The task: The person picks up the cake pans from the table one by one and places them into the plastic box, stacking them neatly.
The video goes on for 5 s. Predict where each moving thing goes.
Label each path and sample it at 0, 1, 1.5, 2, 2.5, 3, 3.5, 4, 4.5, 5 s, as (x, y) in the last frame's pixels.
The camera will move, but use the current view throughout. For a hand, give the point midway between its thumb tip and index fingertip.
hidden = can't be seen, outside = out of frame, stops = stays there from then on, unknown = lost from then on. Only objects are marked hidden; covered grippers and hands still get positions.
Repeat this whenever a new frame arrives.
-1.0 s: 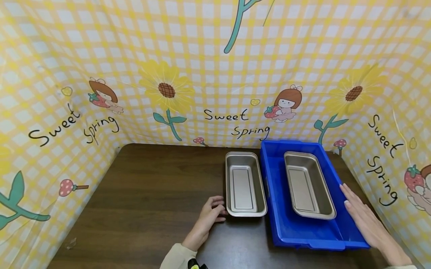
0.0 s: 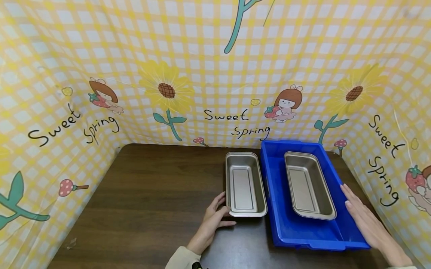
metal loaf cake pan: (245, 184) (245, 184) (245, 184) (245, 183) (244, 182) (244, 179) (244, 174) (247, 171) (257, 169) (272, 168)
left hand: (220, 199) (221, 199) (221, 200) (221, 200) (220, 197) (220, 194) (220, 188) (222, 184) (231, 181) (245, 178)

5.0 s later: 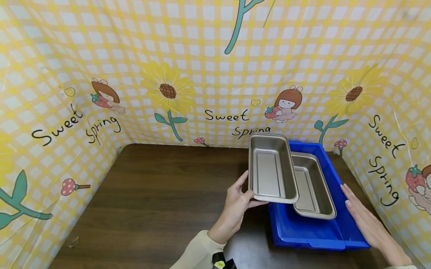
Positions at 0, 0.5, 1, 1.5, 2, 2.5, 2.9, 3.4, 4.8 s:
metal loaf cake pan: (272, 168) (284, 168) (295, 170) (304, 172) (311, 176) (314, 179) (314, 179) (315, 182) (311, 180)
left hand: (245, 177) (258, 178) (268, 179) (279, 180) (286, 183) (287, 187) (289, 187) (291, 190) (290, 193)

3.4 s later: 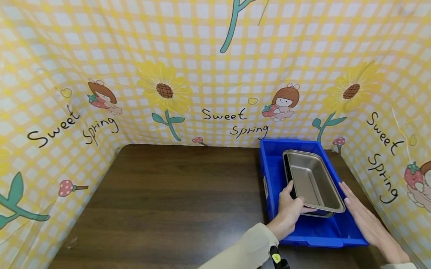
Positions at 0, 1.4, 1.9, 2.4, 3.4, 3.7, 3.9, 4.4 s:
left hand: (290, 189) (289, 192) (291, 197) (292, 198) (272, 181) (249, 174) (235, 171) unknown

